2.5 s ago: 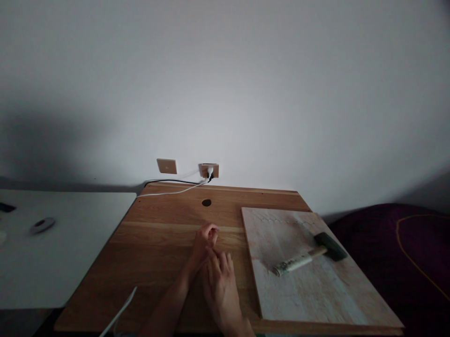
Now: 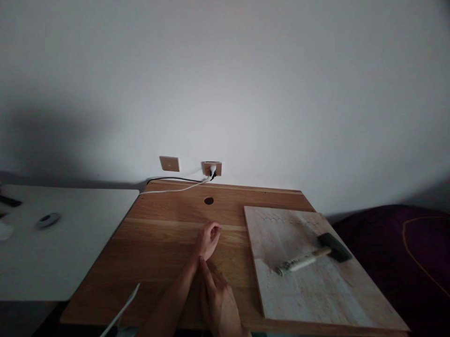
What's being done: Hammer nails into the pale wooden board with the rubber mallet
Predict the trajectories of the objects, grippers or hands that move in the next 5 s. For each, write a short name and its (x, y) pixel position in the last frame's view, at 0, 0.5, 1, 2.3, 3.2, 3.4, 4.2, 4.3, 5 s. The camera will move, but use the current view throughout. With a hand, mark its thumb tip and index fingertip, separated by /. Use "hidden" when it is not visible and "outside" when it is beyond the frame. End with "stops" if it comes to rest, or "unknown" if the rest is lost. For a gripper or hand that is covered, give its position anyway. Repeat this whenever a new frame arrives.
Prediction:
pale wooden board: (312, 262) (312, 262) (312, 262) (312, 262) (307, 263) (292, 263) (232, 262) stops
black-headed rubber mallet: (318, 255) (318, 255) (318, 255) (318, 255) (318, 255) (318, 255) (318, 255) (318, 255) (252, 269)
left hand: (217, 231)/(221, 232) (222, 238)/(223, 223) (213, 238)/(214, 221) (206, 241)/(200, 220) (142, 224)/(168, 211) (146, 222)/(172, 210) (185, 230)/(186, 224) (190, 230)/(191, 223) (187, 231)/(190, 224)
right hand: (209, 286)/(200, 256) (219, 283)/(209, 261) (207, 271)/(213, 244) (304, 264)/(306, 252) (346, 261)/(355, 255) unknown

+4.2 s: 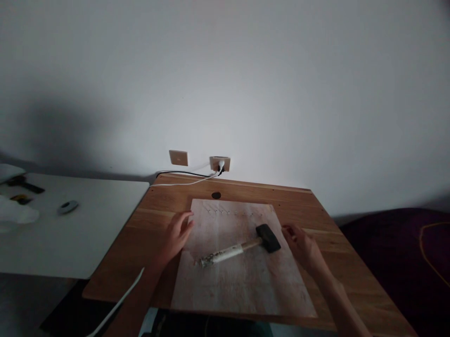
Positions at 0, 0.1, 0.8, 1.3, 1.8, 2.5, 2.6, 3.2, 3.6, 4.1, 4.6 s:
black-headed rubber mallet: (243, 248) (243, 248) (258, 262) (261, 260) stops
right hand: (284, 229)/(281, 230) (269, 221)/(270, 226) (266, 238)/(262, 225) (258, 211)/(263, 214) (260, 214)/(255, 217) (249, 215)/(251, 212) (247, 215)/(248, 212) (236, 212)/(238, 212) (236, 213)/(237, 213) (238, 212)/(234, 213) (229, 214)/(225, 209)

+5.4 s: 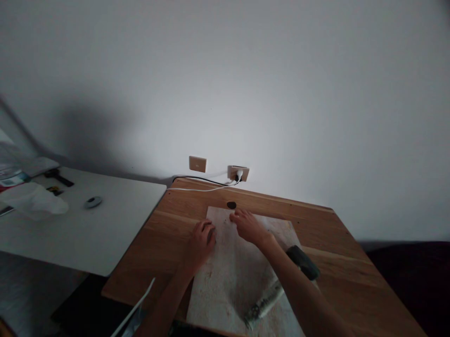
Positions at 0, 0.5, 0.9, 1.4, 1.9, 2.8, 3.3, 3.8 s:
bunch of small metal nails: (238, 223) (238, 223) (238, 223) (238, 223) hidden hidden (248, 250) hidden
left hand: (211, 232)/(215, 229) (211, 232)/(215, 229) (211, 232)/(215, 228) (238, 255)/(236, 232) (271, 252)/(271, 236) (256, 276)/(269, 259) (248, 251)/(256, 237) (271, 253)/(276, 239)
right hand: (236, 221)/(231, 222) (226, 223)/(228, 218) (241, 225)/(232, 214) (251, 260)/(244, 244) (316, 301)/(315, 284) (298, 312)/(290, 296) (297, 312)/(290, 294) (298, 314)/(294, 293)

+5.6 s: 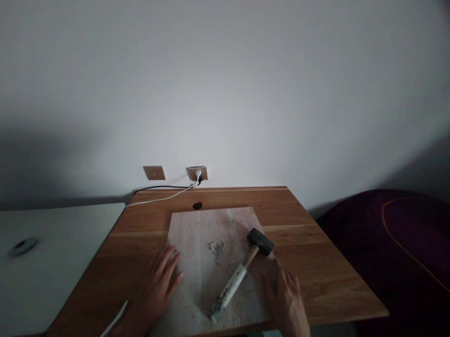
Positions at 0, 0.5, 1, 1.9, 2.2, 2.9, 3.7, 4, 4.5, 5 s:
pale wooden board: (219, 265) (175, 262) (137, 267) (151, 263) (190, 256) (221, 264) stops
black-headed rubber mallet: (244, 267) (244, 267) (244, 267) (244, 267) (244, 267) (244, 267) (250, 265) (271, 268) (277, 238) (246, 229)
left hand: (178, 272)/(182, 254) (115, 291)/(127, 279) (84, 286)/(79, 272) (93, 282)/(87, 273) unknown
right hand: (269, 274)/(273, 260) (221, 276)/(221, 260) (187, 279)/(182, 263) (200, 273)/(195, 261) (237, 268)/(237, 258) (277, 274)/(276, 269) (239, 275)/(235, 275) (278, 288)/(266, 283) (277, 273)/(274, 247) (240, 257)/(237, 238)

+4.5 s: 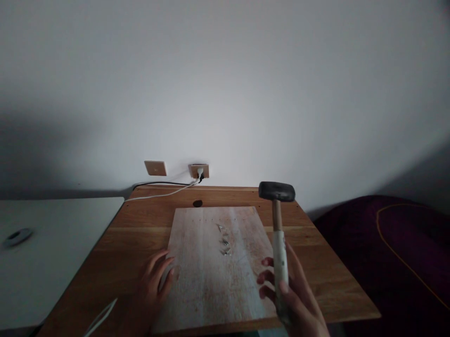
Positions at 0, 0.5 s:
black-headed rubber mallet: (279, 240) (247, 230)
left hand: (170, 271)/(173, 261) (161, 275)/(167, 266)
right hand: (279, 274)/(275, 248) (244, 257)/(240, 238)

